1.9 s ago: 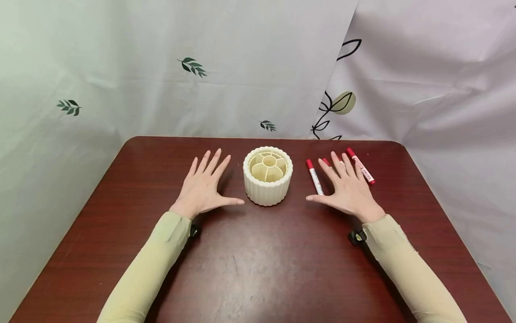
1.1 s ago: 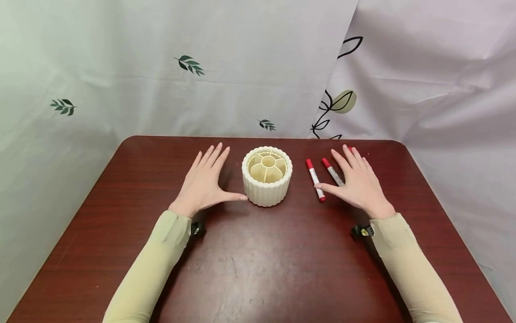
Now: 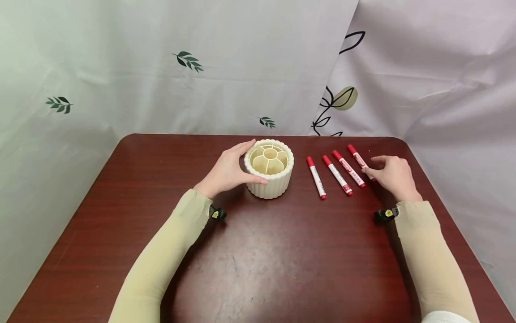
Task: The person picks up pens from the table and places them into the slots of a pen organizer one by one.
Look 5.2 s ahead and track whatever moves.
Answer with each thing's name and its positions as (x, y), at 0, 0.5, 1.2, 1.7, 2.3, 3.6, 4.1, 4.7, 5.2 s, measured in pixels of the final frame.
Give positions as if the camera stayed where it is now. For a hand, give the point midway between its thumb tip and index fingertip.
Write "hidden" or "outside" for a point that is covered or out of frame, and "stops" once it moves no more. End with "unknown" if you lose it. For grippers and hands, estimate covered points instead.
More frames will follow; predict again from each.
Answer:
red and white marker: (360, 161) (360, 160) (358, 153) (354, 148) (346, 140) (316, 129) (307, 142) (309, 145) (294, 151)
right hand: (368, 165) (368, 172) (368, 158) (364, 148) (360, 137) (331, 120) (320, 131) (321, 134) (299, 139)

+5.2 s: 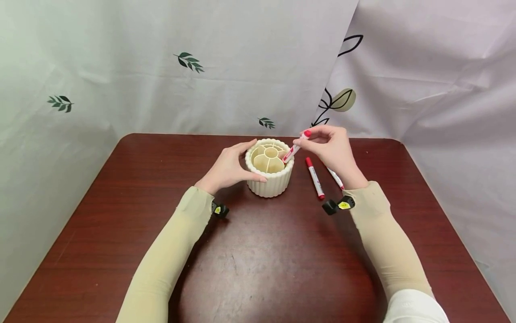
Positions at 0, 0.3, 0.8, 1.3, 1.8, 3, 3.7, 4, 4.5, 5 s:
red and white marker: (293, 151) (290, 154) (286, 157) (286, 157) (281, 142) stops
right hand: (298, 139) (291, 144) (284, 152) (291, 150) (311, 151) (353, 160) (355, 176) (354, 179) (355, 180) (360, 174)

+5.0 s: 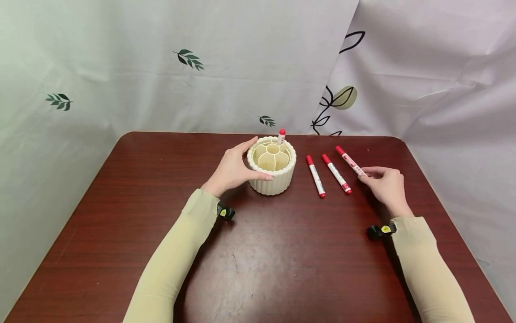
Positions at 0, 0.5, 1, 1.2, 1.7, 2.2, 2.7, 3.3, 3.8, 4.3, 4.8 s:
red and white marker: (352, 162) (354, 157) (351, 154) (349, 153) (344, 148) (341, 139) (329, 129) (308, 133) (296, 141) (292, 146) (290, 149)
right hand: (361, 172) (369, 163) (366, 156) (364, 155) (360, 148) (358, 135) (346, 118) (320, 116) (298, 126) (289, 137) (287, 142)

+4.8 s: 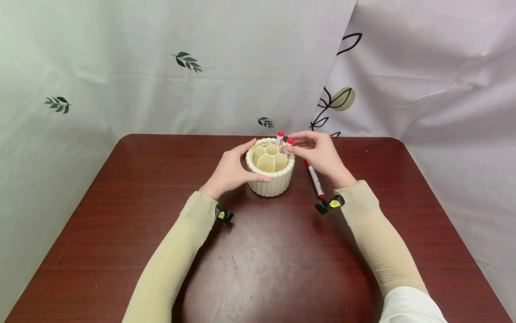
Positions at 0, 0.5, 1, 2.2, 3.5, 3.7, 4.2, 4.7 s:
red and white marker: (287, 150) (279, 141) stops
right hand: (285, 143) (296, 142) (310, 145) (344, 161) (343, 181) stops

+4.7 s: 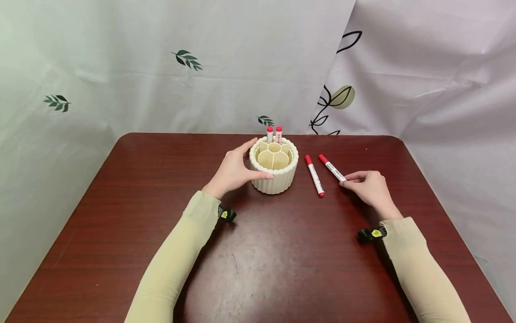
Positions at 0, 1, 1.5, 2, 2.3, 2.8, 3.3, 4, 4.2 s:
red and white marker: (334, 170) (337, 160) (336, 157) (333, 153) (330, 152) (328, 144) (324, 124) (306, 135) (302, 139)
right hand: (343, 182) (350, 166) (349, 159) (345, 153) (342, 151) (339, 137) (336, 114) (315, 120) (309, 124)

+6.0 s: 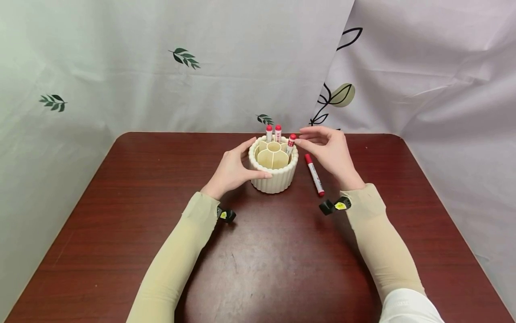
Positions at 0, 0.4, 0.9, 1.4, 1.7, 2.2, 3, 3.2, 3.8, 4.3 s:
red and white marker: (314, 175) (314, 175) (314, 175) (314, 175) (314, 175) (314, 175) (311, 174) (311, 174) (316, 170) (321, 157)
right hand: (296, 136) (307, 140) (315, 153) (318, 167) (319, 174) (315, 183) (314, 185) (315, 185) (325, 173) (333, 151)

